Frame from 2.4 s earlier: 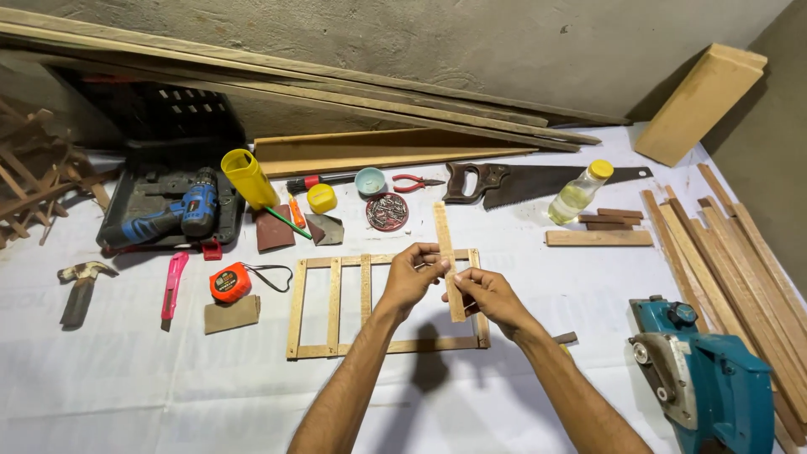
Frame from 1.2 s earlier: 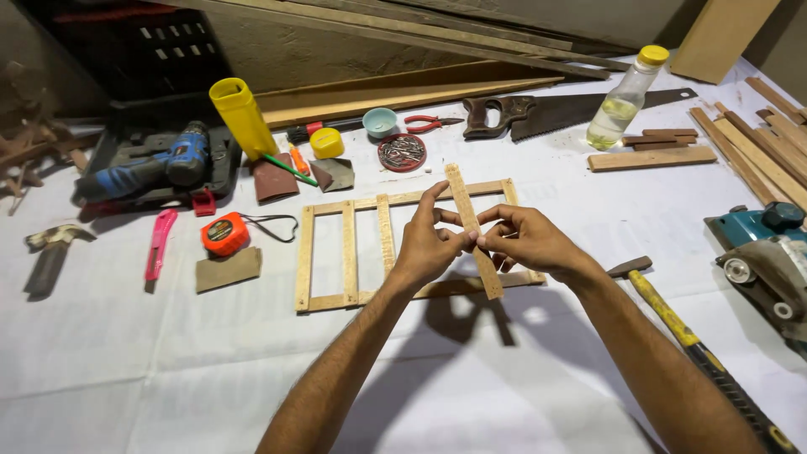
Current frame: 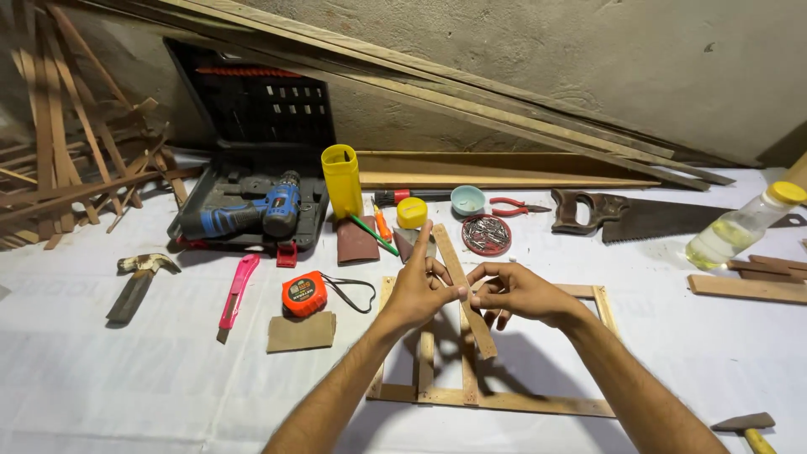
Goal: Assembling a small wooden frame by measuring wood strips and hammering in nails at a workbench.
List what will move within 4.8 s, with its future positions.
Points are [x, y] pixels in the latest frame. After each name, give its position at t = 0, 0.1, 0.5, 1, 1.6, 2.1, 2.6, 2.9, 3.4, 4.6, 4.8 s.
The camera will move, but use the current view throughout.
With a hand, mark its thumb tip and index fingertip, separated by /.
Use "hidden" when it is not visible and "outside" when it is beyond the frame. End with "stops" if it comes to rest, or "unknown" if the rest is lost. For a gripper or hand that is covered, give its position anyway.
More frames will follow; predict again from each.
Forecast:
short light wooden strip: [464, 291] [461, 294] [391, 351] [262, 393] [234, 355] [232, 338] stops
tan sandpaper piece: [301, 333] [301, 333] [301, 333] [301, 333] [301, 333] [297, 311] [307, 307] [315, 298] [332, 284] [329, 220] [298, 224]
left hand: [463, 292]/[424, 222] [459, 290]/[426, 221] [392, 328]/[369, 264] [242, 362]/[224, 341] [249, 344]/[239, 329] [287, 339]/[285, 309] [300, 303]/[289, 271] [308, 281]/[296, 259] [316, 266]/[306, 261] [297, 208]/[302, 208] [264, 223]/[269, 215]
right hand: [471, 300]/[465, 293] [470, 304]/[464, 297] [405, 362]/[402, 350] [280, 394]/[281, 385] [260, 349]/[266, 338] [313, 329]/[317, 310] [324, 318]/[318, 309] [339, 306]/[324, 294] [346, 275]/[347, 276] [366, 204]/[362, 218] [322, 247]/[329, 238]

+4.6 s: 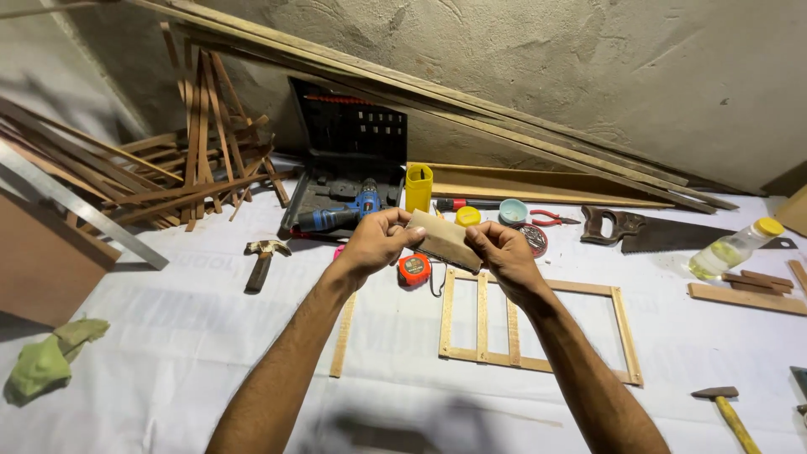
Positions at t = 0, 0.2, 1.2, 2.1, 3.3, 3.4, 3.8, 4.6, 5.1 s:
tan sandpaper piece: [444, 240] [412, 238] [363, 316] [361, 319] [344, 312] [346, 312] [340, 327] [343, 318] [343, 325]
left hand: [423, 230]/[422, 228] [388, 236]/[391, 230] [342, 311]/[327, 313] [346, 338]/[333, 330] [332, 319]/[346, 306] [335, 319]/[346, 309] [334, 335]/[343, 322] [330, 331]/[343, 316] [333, 336]/[342, 323]
right hand: [473, 229]/[465, 238] [432, 258]/[436, 251] [378, 326]/[377, 315] [373, 331]/[370, 315] [357, 328]/[353, 309] [358, 325]/[354, 308] [356, 341]/[350, 324] [364, 341]/[353, 317] [364, 345]/[354, 322]

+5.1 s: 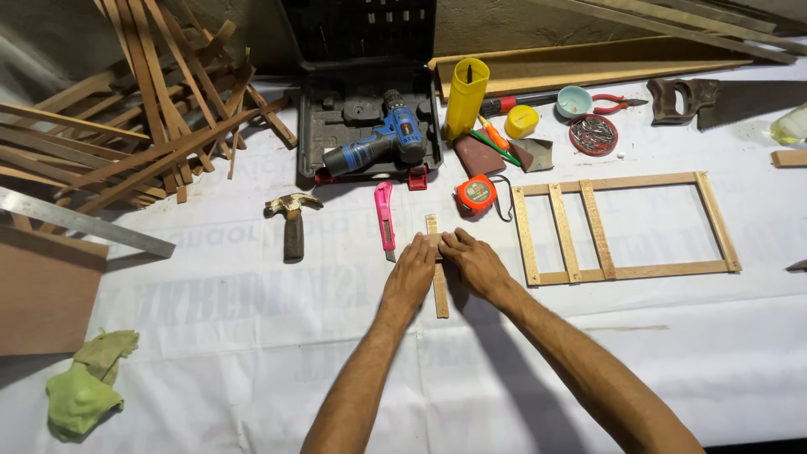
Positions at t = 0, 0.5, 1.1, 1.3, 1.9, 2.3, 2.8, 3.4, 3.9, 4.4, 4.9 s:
tan sandpaper piece: [436, 248] [440, 286] [436, 233] [437, 248] [442, 274] [436, 225] [443, 286] [434, 231] [440, 244] [454, 275] [484, 220]
left hand: [423, 262]/[428, 247] [423, 304]/[433, 288] [422, 249]/[431, 233] [424, 261]/[430, 251] [424, 293]/[434, 279] [420, 240]/[427, 229] [427, 311]/[436, 290] [420, 249]/[425, 237] [429, 259]/[430, 248] [436, 278]/[434, 278] [448, 203]/[456, 211]
right hand: [461, 264]/[443, 242] [459, 308]/[449, 286] [454, 249]/[443, 228] [451, 262]/[445, 242] [476, 297]/[451, 273] [460, 242]/[444, 225] [470, 306]/[453, 284] [461, 253]/[444, 233] [456, 259]/[448, 248] [467, 276]/[458, 271] [514, 198]/[495, 209]

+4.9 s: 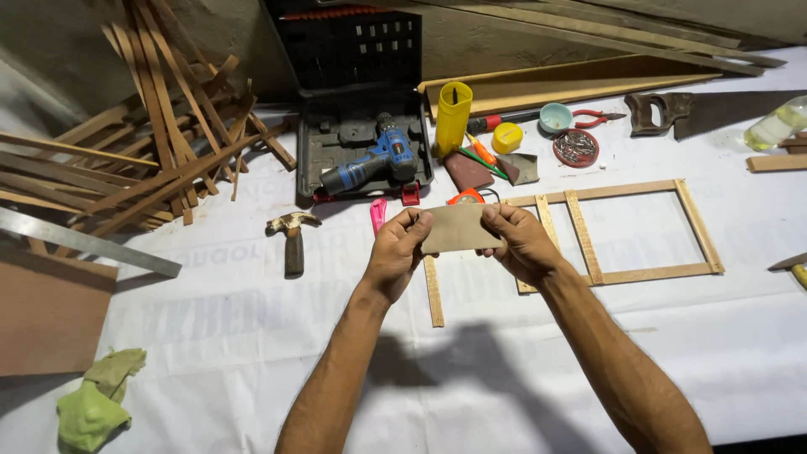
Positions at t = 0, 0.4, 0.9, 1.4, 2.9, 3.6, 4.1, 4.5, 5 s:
short light wooden strip: [431, 277] [431, 277] [431, 277] [431, 277] [433, 278] [440, 285] [465, 255] [464, 255] [451, 249]
tan sandpaper piece: [458, 228] [456, 224] [340, 279] [264, 306] [254, 312] stops
left hand: [427, 214]/[436, 222] [421, 212]/[429, 218] [318, 283]/[319, 286] [242, 309]/[241, 310] [449, 270]/[416, 261] [446, 271]/[444, 275] [446, 272]/[467, 280] [445, 273]/[464, 278] [422, 267]/[427, 259]
right hand: [489, 208]/[473, 219] [487, 199]/[468, 213] [366, 269]/[366, 267] [279, 302]/[283, 305] [454, 281]/[460, 285] [461, 244]/[451, 242] [485, 202]/[478, 216] [486, 204]/[481, 214] [487, 239]/[482, 229]

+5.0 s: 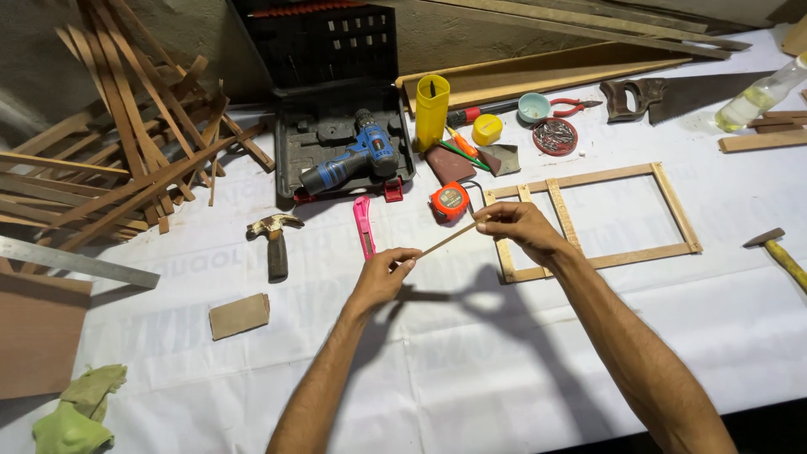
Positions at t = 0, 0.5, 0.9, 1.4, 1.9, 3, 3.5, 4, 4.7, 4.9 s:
short light wooden strip: [444, 241] [444, 263] [428, 271] stops
orange tape measure: [450, 201] [450, 201] [451, 202] [447, 203] [442, 208] [474, 269] [512, 263] [510, 261] [429, 238] [425, 218]
left hand: [414, 261]/[419, 252] [410, 274]/[410, 257] [420, 266]/[410, 242] [425, 240]/[419, 218] [408, 225]/[397, 202] [388, 278]/[379, 272] [390, 277]/[381, 273] [389, 276]/[379, 273] [410, 238]/[407, 228] [404, 229]/[400, 212]
right hand: [481, 229]/[475, 219] [477, 259]/[477, 251] [457, 225]/[462, 190] [448, 221]/[438, 181] [440, 233]/[434, 183] [466, 286]/[457, 266] [506, 275]/[503, 259] [506, 274]/[503, 256] [419, 257]/[424, 220] [413, 233]/[422, 195]

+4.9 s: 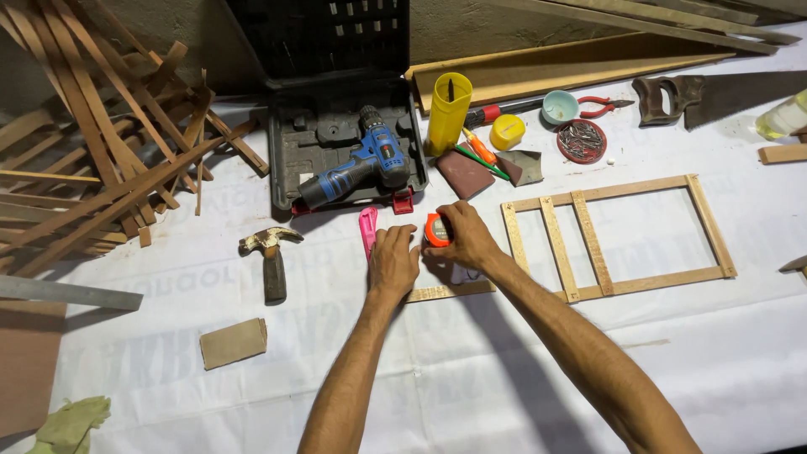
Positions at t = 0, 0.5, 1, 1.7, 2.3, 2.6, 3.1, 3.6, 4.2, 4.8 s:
short light wooden strip: [441, 291] [441, 291] [449, 295] [562, 265] [694, 236] [679, 233] [640, 221] [638, 220] [646, 221] [654, 220]
orange tape measure: [439, 231] [446, 219] stops
left hand: [418, 248]/[414, 229] [424, 253]/[415, 235] [443, 304]/[434, 292] [556, 268]/[558, 247] [637, 244]/[640, 220] [627, 242]/[623, 220] [598, 240]/[594, 222] [602, 253]/[590, 227] [602, 254]/[593, 230] [609, 180]/[601, 177]
right hand: [428, 253]/[438, 210] [432, 245]/[443, 200] [463, 298]/[472, 293] [572, 271]/[569, 270] [695, 238]/[693, 238] [677, 234]/[674, 234] [639, 223]/[644, 215] [602, 237]/[597, 221] [603, 238]/[597, 221] [626, 174]/[623, 166]

